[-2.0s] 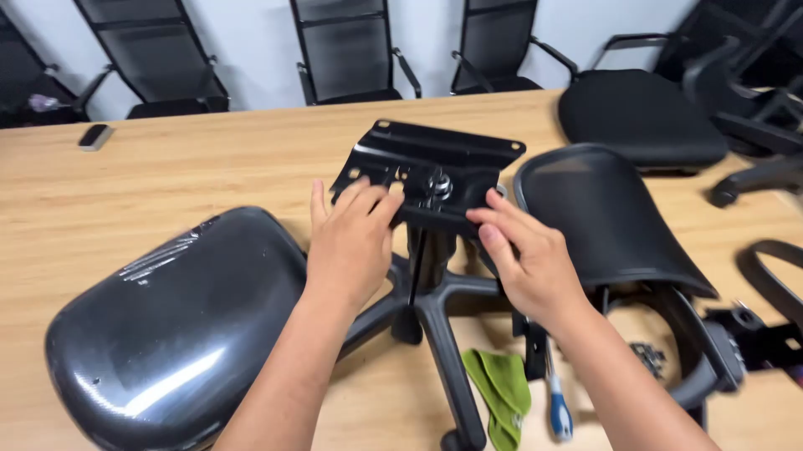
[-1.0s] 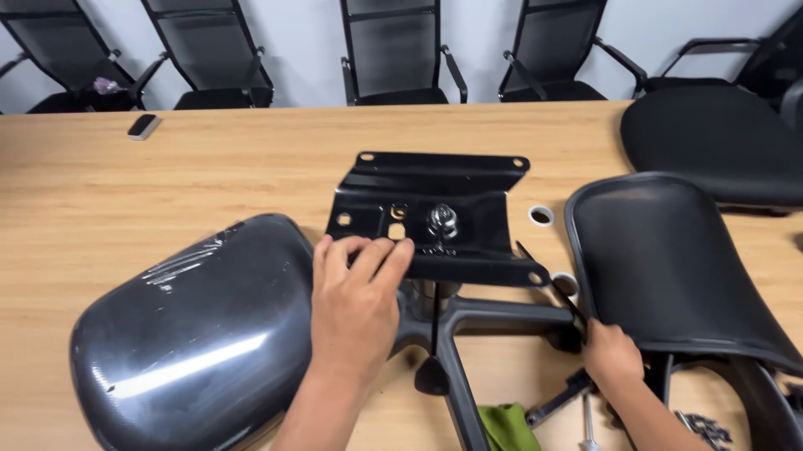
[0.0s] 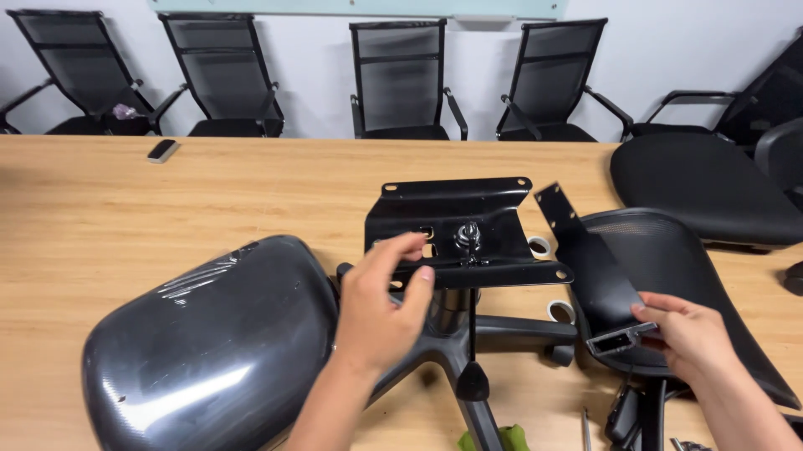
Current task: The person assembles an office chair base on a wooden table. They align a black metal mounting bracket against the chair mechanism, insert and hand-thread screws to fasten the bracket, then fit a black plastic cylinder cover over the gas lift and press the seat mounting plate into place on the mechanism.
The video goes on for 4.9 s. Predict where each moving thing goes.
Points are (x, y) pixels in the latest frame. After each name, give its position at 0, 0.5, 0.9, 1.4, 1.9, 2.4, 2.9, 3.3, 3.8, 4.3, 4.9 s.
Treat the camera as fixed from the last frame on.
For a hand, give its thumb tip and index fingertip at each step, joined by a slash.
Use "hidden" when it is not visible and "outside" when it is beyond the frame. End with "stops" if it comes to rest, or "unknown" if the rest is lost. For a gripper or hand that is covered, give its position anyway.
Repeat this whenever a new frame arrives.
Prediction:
chair base with gas lift and seat mechanism: (452, 304) (452, 304) (452, 304) (452, 304) (452, 304) (452, 304) (452, 304) (452, 304) (452, 304) (452, 304) (438, 314)
black L-shaped metal bracket: (602, 286) (587, 293) (548, 380) (410, 448) outside (266, 374) (296, 333) (278, 266) (238, 226) (217, 210) (204, 219)
left hand: (425, 271)/(420, 240) (499, 389)/(522, 362) outside/(486, 391) outside/(346, 405) (118, 431)/(160, 380) (175, 358)/(194, 347) (299, 350)/(311, 347) (291, 291)/(292, 279) (266, 247)/(265, 238) (256, 241)/(258, 223) (247, 246)/(240, 232)
right hand: (639, 308)/(636, 297) (612, 335)/(620, 315) (532, 424)/(555, 419) outside (345, 419)/(345, 399) (318, 343)/(313, 335) (310, 308)/(306, 299) (349, 338)/(365, 310) (384, 296)/(377, 290) (368, 281)/(364, 273) (430, 327)/(462, 294)

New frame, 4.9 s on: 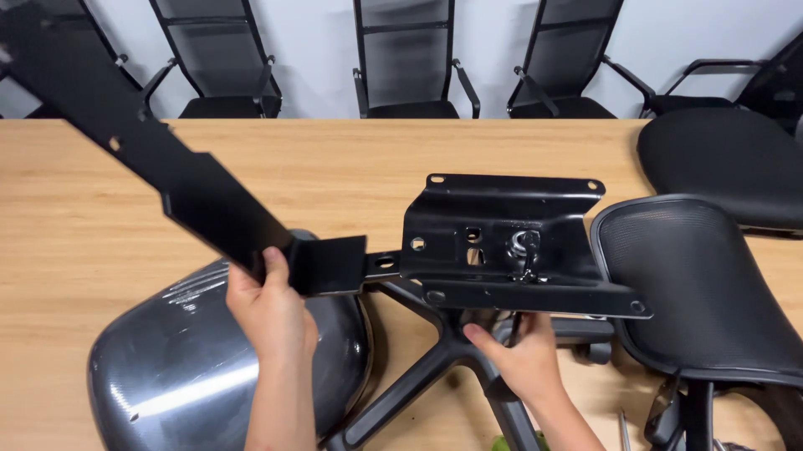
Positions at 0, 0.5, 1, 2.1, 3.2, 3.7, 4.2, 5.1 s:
chair base with gas lift and seat mechanism: (483, 313) (449, 316) (414, 303) (439, 305) (486, 279) (467, 321) (461, 302) (472, 264)
black L-shaped metal bracket: (228, 219) (173, 270) (182, 265) (186, 261) (194, 258) (183, 264) (153, 273) (193, 276)
left hand: (274, 247)/(265, 231) (226, 288)/(212, 274) (228, 291)/(219, 276) (233, 287)/(221, 269) (244, 289)/(231, 270) (246, 289)/(235, 269) (224, 295)/(205, 279) (246, 293)/(225, 277)
right hand: (476, 328)/(509, 291) (457, 323)/(466, 299) (454, 321)/(479, 295) (443, 359)/(457, 349) (501, 383)/(505, 350) (523, 431)/(508, 377) (498, 415)/(484, 398) (446, 311)/(445, 329)

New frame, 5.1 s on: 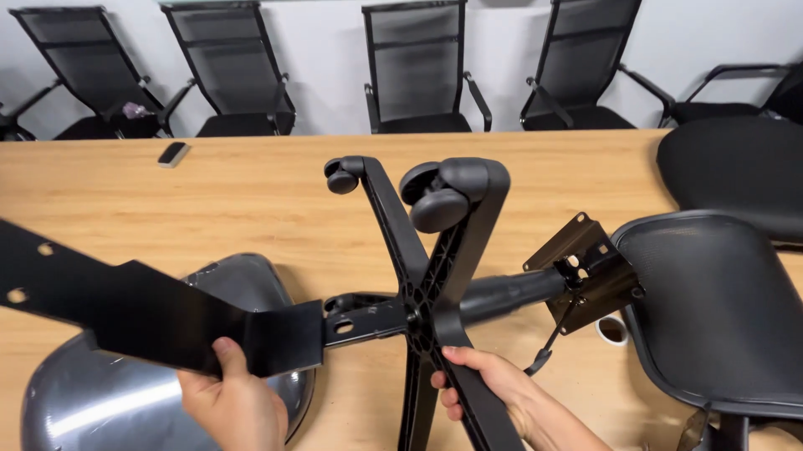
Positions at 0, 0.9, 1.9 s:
chair base with gas lift and seat mechanism: (477, 301) (473, 257) (454, 267)
black L-shaped metal bracket: (169, 319) (205, 294) (310, 324)
left hand: (227, 336)/(205, 319) (258, 313)/(241, 292) (343, 362)/(342, 351)
right hand: (448, 352)/(447, 372) (429, 254)/(407, 271) (567, 343)/(556, 354)

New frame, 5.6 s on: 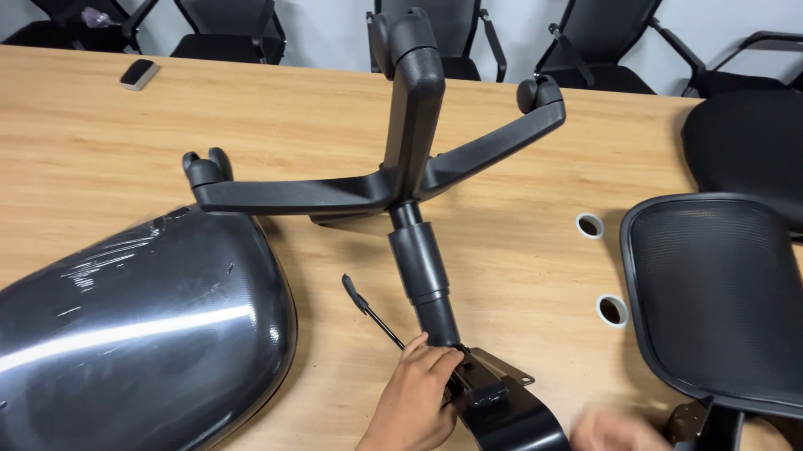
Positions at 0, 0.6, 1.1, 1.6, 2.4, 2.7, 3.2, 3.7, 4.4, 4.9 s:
chair base with gas lift and seat mechanism: (413, 241) (416, 242) (477, 277) (465, 274) (460, 277) (458, 278) (438, 275) (382, 258) (462, 273) (474, 265)
black L-shaped metal bracket: (517, 426) outside outside outside outside (377, 449) (346, 432) (317, 395) (371, 447) outside
left hand: (448, 399)/(459, 357) (423, 403)/(442, 360) (408, 421)/(425, 393) (408, 427)/(425, 400) (385, 403)/(409, 389) (374, 399)/(400, 384) (361, 407)/(384, 384) (313, 394)/(331, 374) (396, 409)/(414, 384) (417, 399)/(434, 374)

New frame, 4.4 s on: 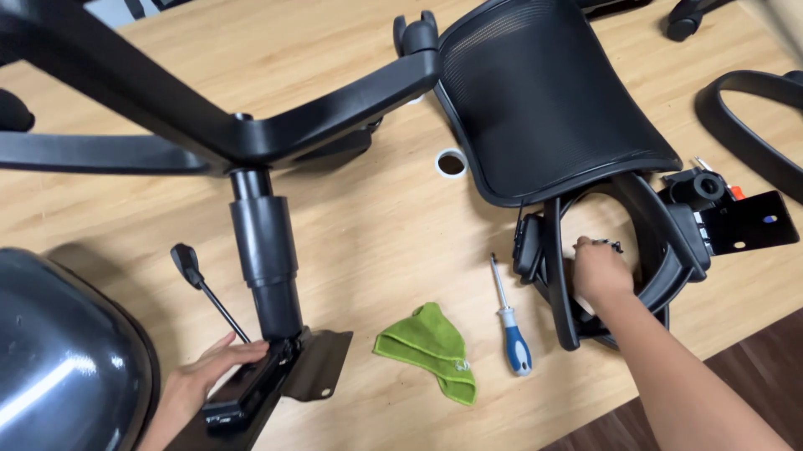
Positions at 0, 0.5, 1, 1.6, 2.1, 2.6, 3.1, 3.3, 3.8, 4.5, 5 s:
chair base with gas lift and seat mechanism: (258, 219) (255, 207) (255, 200) (257, 201) (254, 198) (245, 205) (250, 204) (246, 203) (241, 203) (242, 201) (234, 199)
black L-shaped metal bracket: (226, 428) outside (234, 439) (236, 447) (237, 434) (244, 441) (258, 434) (252, 434) (196, 446) (216, 430) (221, 429)
short silver metal pin: hidden (565, 265) (376, 308) (313, 318) (312, 320) (304, 324) (305, 323) (305, 324) (302, 327) (307, 324) (298, 322)
left hand: (243, 381)/(257, 347) (260, 360)/(267, 330) (267, 352)/(271, 323) (253, 348)/(271, 331) (260, 358)/(269, 325) (261, 380)/(275, 334) (269, 420)/(282, 336) (268, 420)/(278, 338) (225, 421)/(247, 345) (239, 421)/(258, 340) (234, 422)/(253, 341)
right hand: (584, 259)/(582, 248) (575, 246)/(575, 237) (395, 306)/(390, 299) (327, 320)/(324, 315) (324, 319)/(327, 321) (314, 324)/(314, 322) (315, 320)/(316, 319) (315, 321)/(316, 320) (313, 325)/(313, 325) (316, 322)/(318, 327) (301, 322)/(307, 315)

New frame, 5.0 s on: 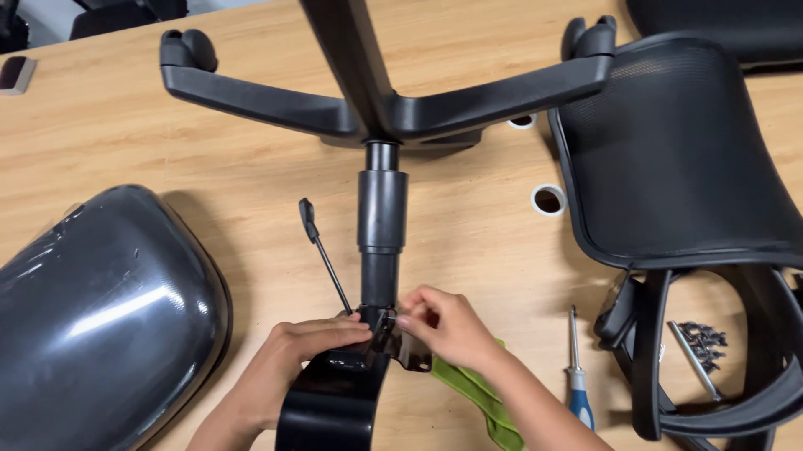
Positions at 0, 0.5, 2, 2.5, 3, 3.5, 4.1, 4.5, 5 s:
chair base with gas lift and seat mechanism: (383, 190) (374, 190) (376, 186) (367, 189) (368, 173) (349, 173) (357, 178) (399, 187) (366, 179)
black L-shaped metal bracket: (330, 407) (330, 399) (342, 413) (349, 409) (365, 370) (354, 344) (362, 334) (403, 348) (363, 336)
short silver metal pin: (395, 318) (394, 318) (394, 314) (403, 316) (405, 308) (410, 308) (410, 315) (419, 321) (411, 317)
left hand: (345, 406)/(367, 330) (346, 385)/(362, 324) (362, 353)/(365, 323) (365, 372)/(367, 327) (366, 353)/(359, 326) (349, 330)/(354, 323) (360, 341)/(355, 330) (379, 372)/(379, 371) (337, 356)/(339, 364)
right hand: (399, 319)/(404, 314) (400, 320)/(402, 325) (397, 315)/(399, 313) (409, 314)/(407, 313) (408, 318)/(411, 315) (418, 310)/(415, 304) (418, 321)/(414, 316) (429, 324)/(425, 323) (413, 324)/(409, 308)

